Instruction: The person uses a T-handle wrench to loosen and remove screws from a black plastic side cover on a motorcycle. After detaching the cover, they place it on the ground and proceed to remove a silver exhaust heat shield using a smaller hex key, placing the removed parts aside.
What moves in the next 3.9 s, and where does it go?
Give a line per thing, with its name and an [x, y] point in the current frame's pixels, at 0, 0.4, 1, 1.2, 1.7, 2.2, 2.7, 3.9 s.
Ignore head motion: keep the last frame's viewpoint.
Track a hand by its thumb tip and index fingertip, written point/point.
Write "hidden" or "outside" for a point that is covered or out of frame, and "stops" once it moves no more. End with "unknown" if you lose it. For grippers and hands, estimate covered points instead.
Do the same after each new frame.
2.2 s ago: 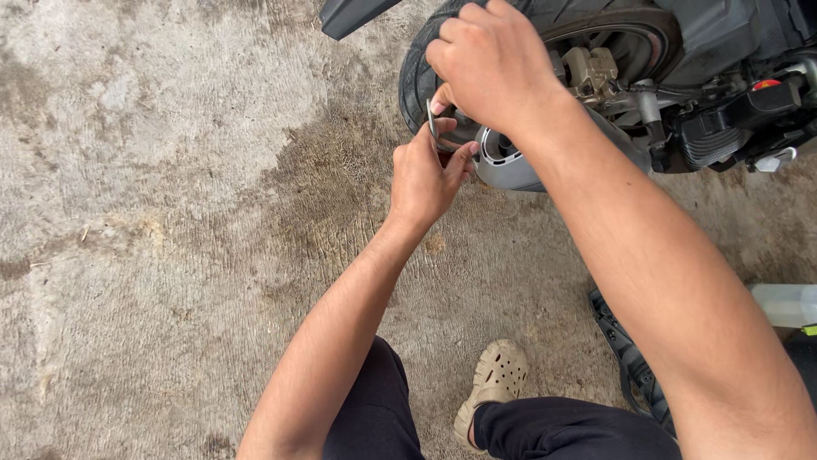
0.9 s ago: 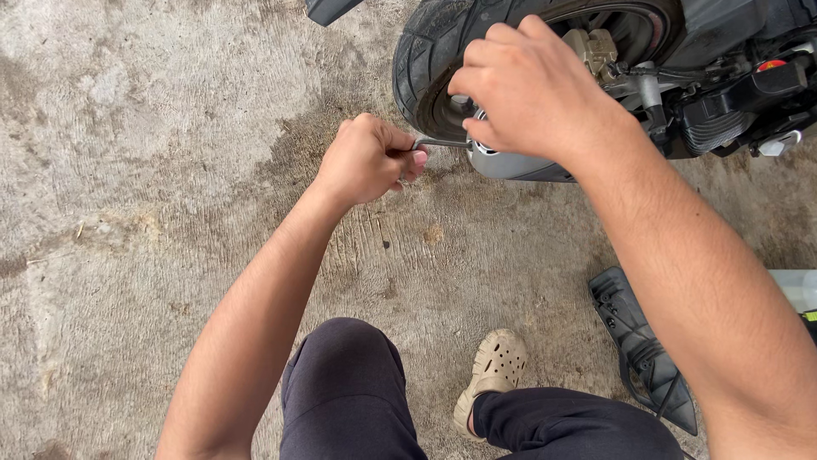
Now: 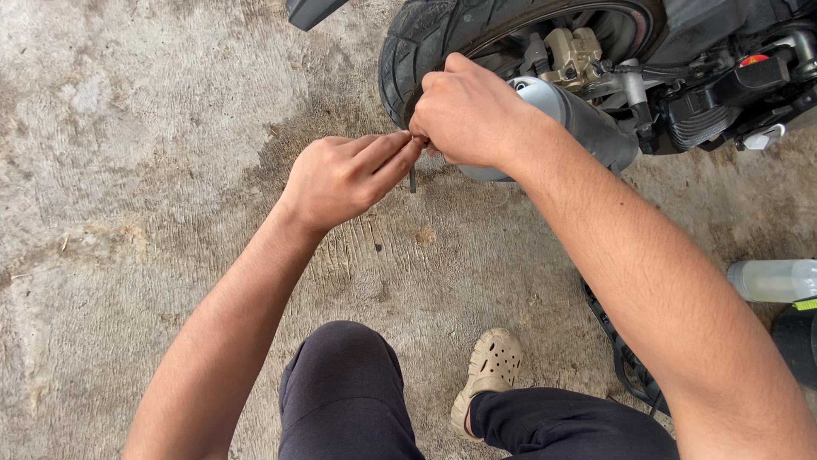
small metal hex key: [412, 164] [423, 148] [404, 117] [404, 131] [405, 166] [404, 149] [423, 150] [420, 154]
silver oval exhaust end cap: [531, 105] [531, 105] [531, 105] [531, 105] [531, 105] [531, 105] [531, 105] [487, 135]
left hand: [394, 153]/[410, 141] [418, 145]/[406, 148] [416, 147]/[403, 142] [421, 151]/[397, 112] [416, 137]/[417, 155] [399, 143]/[403, 125] [410, 141]/[393, 117] [409, 150]/[409, 151]
right hand: [433, 146]/[436, 141] [459, 126]/[428, 102] [416, 139]/[411, 122] [418, 144]/[390, 85] [427, 137]/[431, 132] [425, 143]/[432, 146] [441, 143]/[452, 105] [506, 162]/[500, 92]

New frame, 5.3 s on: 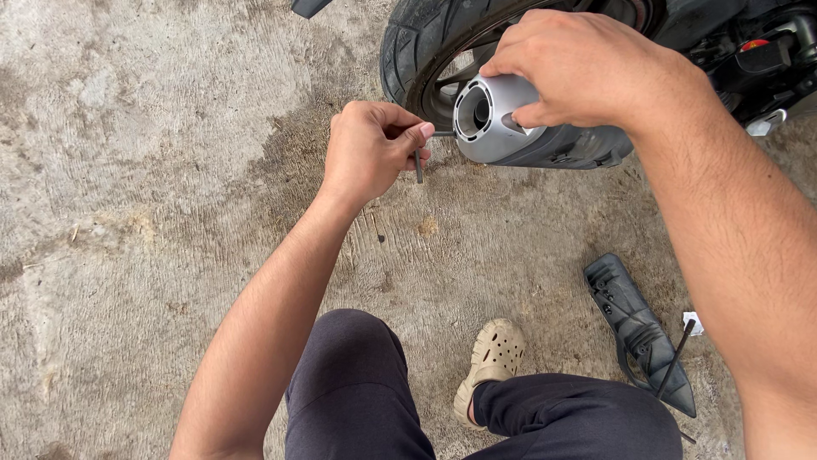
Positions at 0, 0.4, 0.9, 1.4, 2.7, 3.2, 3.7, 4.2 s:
small metal hex key: [434, 134] [413, 133] [400, 144] [416, 182] [577, 306] [587, 303] [583, 316] [581, 301]
silver oval exhaust end cap: [495, 118] [496, 114] [478, 120] [669, 163] [633, 322] [661, 323] stops
small dark screw: [456, 133] [444, 131] [433, 142] [474, 188] [595, 309] [602, 306] [604, 320] [591, 305]
left hand: [424, 125]/[423, 130] [398, 125]/[400, 128] [384, 138]/[387, 139] [388, 175]/[395, 169] [569, 303]/[565, 302] [579, 299]/[577, 299] [575, 312]/[573, 312] [574, 296]/[572, 299]
right hand: [522, 119]/[493, 67] [526, 113]/[500, 61] [509, 127]/[480, 76] [670, 201]/[674, 134] [614, 341]/[598, 338] [630, 351]/[622, 347] [606, 326]/[602, 318] [596, 308]/[590, 305]

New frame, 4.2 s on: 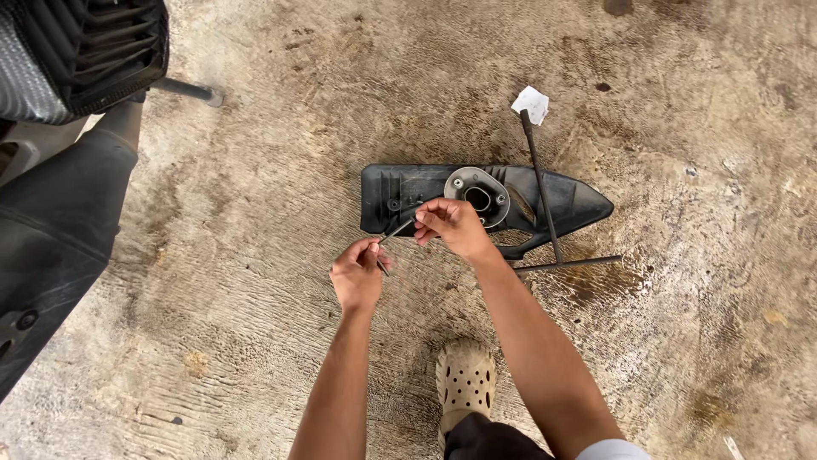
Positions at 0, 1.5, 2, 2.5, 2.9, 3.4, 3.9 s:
small metal hex key: [393, 234] [372, 238] [392, 223] [388, 205] [474, 95] outside [733, 16]
silver oval exhaust end cap: [477, 197] [477, 197] [486, 177] [538, 172] [765, 1] outside outside
black plastic side cover: [483, 206] [466, 201] [469, 201] [486, 211] [600, 119] [659, 46] [754, 101]
black T-handle wrench: [543, 194] [538, 182] [551, 183] [626, 224] [789, 150] outside outside
left hand: [376, 246]/[382, 244] [408, 228]/[403, 244] [426, 225]/[421, 231] [426, 220]/[415, 222] [518, 124]/[507, 120] [598, 36]/[575, 38] [726, 54]/[707, 55]
right hand: [423, 215]/[417, 215] [553, 245]/[565, 236] [556, 243]/[564, 241] [602, 313]/[613, 314] [706, 264]/[716, 267] [753, 192]/[748, 211] outside

